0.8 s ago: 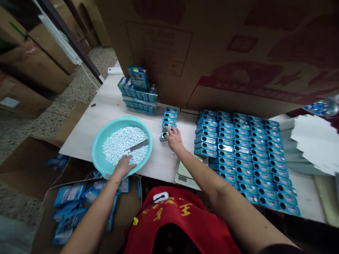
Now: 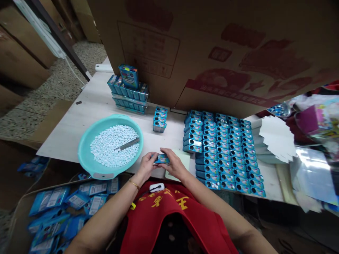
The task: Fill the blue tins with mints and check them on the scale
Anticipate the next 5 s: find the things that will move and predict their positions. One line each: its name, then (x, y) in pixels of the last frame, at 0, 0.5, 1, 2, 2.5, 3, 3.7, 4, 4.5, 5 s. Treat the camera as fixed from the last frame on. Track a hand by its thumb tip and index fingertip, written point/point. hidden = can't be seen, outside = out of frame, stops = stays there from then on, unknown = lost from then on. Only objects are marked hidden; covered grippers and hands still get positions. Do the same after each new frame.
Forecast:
blue mint tin: (162, 159) (161, 159) (165, 162) (183, 160) (185, 162) (185, 162) (159, 131) stops
blue mint tin: (193, 148) (193, 148) (193, 148) (193, 148) (193, 148) (193, 148) (193, 148) (193, 148) (185, 158) (186, 161)
handful of white mints: hidden hidden hidden hidden hidden (126, 156) (119, 156) (124, 156) (138, 157) (147, 162)
left hand: (158, 154)/(159, 155) (152, 151)/(157, 153) (156, 152)/(161, 154) (128, 155)/(122, 153) (128, 161)/(126, 156) (129, 153)/(127, 152) (120, 152)/(120, 152) (127, 154)/(126, 153) (138, 152)/(140, 151) (147, 158)/(151, 155)
right hand: (160, 165)/(161, 152) (165, 164)/(163, 156) (171, 166)/(167, 157) (183, 165)/(185, 158) (202, 170)/(202, 164) (199, 168)/(198, 162) (165, 136)/(163, 130) (190, 148)/(189, 146) (189, 162)/(185, 161) (182, 167)/(178, 162)

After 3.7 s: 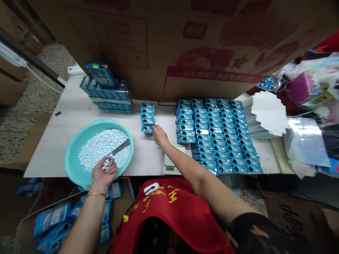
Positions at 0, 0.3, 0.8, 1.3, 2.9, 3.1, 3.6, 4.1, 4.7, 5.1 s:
blue mint tin: (186, 140) (186, 140) (178, 151) (178, 155) (178, 155) (177, 155) (179, 155) (179, 155) (147, 133) (148, 133)
handful of white mints: (107, 164) (112, 164) (127, 161) (138, 164) (161, 162) (156, 164) (150, 180) (147, 184) (131, 181) (132, 178)
left hand: (108, 159)/(108, 159) (115, 160)/(115, 160) (127, 155)/(128, 155) (138, 160)/(141, 156) (163, 158)/(168, 153) (157, 159)/(162, 154) (153, 171)/(158, 167) (149, 177)/(153, 174) (132, 173)/(137, 167) (134, 171)/(137, 165)
right hand: (155, 133)/(152, 127) (182, 140)/(181, 139) (182, 155)/(178, 155) (174, 164)/(169, 158) (176, 157)/(173, 156) (180, 156)/(175, 153) (158, 180)/(154, 177) (160, 177)/(158, 171) (151, 136)/(150, 131) (187, 136)/(185, 135)

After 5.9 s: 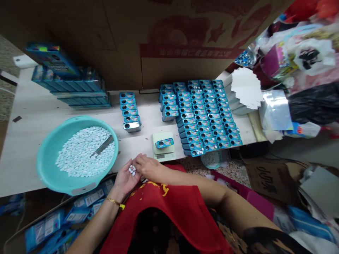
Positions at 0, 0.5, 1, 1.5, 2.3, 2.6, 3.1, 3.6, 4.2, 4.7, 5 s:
blue mint tin: (165, 143) (165, 143) (165, 143) (149, 150) (146, 148) (132, 134) (134, 132) stops
blue mint tin: (171, 114) (171, 114) (171, 114) (171, 114) (171, 114) (171, 114) (169, 115) (163, 142) stops
handful of white mints: (132, 170) (136, 178) (133, 171) (135, 159) (129, 160) (125, 166) (127, 169) (134, 164) (134, 178) (136, 177) (137, 170)
left hand: (134, 161)/(140, 155) (138, 168)/(139, 169) (135, 165)/(137, 162) (136, 150)/(137, 150) (130, 152)/(132, 151) (126, 159)/(127, 157) (128, 162)/(129, 160) (135, 158)/(138, 155) (137, 171)/(140, 171) (138, 169)/(140, 169) (140, 163)/(146, 159)
right hand: (140, 168)/(136, 166) (139, 177)/(137, 176) (169, 147)/(169, 136) (155, 153)/(150, 144) (148, 152)/(145, 144) (137, 138)/(133, 131) (171, 118)/(169, 119) (161, 149)/(157, 145) (139, 173)/(139, 172) (139, 173)/(139, 172) (161, 146)/(158, 145)

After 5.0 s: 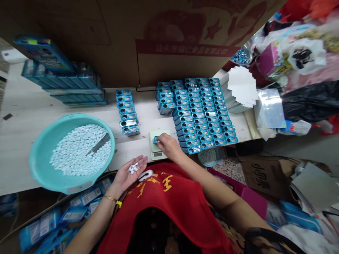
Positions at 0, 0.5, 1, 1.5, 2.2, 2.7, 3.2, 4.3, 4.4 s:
handful of white mints: (133, 168) (132, 170) (133, 170) (130, 169) (132, 171) (133, 171) (132, 175) (88, 167) (84, 164)
right hand: (158, 144)/(154, 142) (138, 171)/(134, 171) (141, 167)/(137, 167) (158, 144)/(153, 142) (136, 175)/(136, 174) (155, 150)/(151, 148) (139, 171)/(138, 171) (166, 144)/(164, 132) (165, 143)/(161, 135)

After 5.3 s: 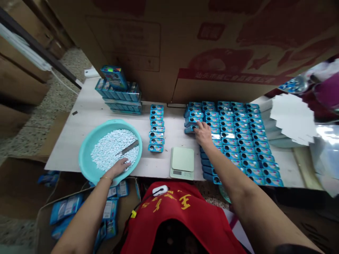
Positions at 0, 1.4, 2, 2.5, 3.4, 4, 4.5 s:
blue mint tin: (193, 128) (187, 156) (185, 157) (188, 157) (187, 156) (181, 158) (171, 165)
handful of white mints: hidden (150, 178) (155, 173) (152, 173) (153, 176) (151, 176) (157, 169)
left hand: (131, 164)/(129, 163) (153, 170)/(158, 166) (157, 167)/(161, 164) (153, 168)/(158, 164) (156, 169)/(158, 168) (153, 169)/(155, 168) (160, 162)/(162, 162)
right hand: (195, 131)/(193, 132) (154, 178)/(152, 176) (187, 159)/(184, 156) (195, 154)/(194, 153) (188, 160)/(187, 151) (182, 164)/(181, 154) (175, 171)/(169, 161)

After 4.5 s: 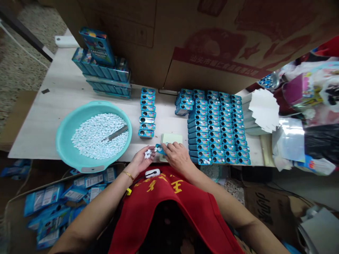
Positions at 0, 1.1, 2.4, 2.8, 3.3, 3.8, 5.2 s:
blue mint tin: (162, 149) (154, 152) (146, 139) stops
blue mint tin: (184, 109) (184, 109) (184, 108) (174, 137) (176, 142) stops
handful of white mints: (148, 153) (140, 152) (131, 152) (134, 156) (140, 166) (140, 172) (144, 170)
left hand: (150, 147)/(153, 147) (148, 151)/(147, 148) (132, 148)/(134, 145) (134, 152)/(137, 149) (143, 161)/(145, 157) (142, 166)/(147, 163) (147, 163)/(149, 161)
right hand: (165, 154)/(160, 145) (156, 157)/(154, 147) (185, 110)/(182, 109) (181, 139)/(176, 138) (146, 169)/(142, 165) (145, 169)/(142, 167) (149, 169)/(147, 167)

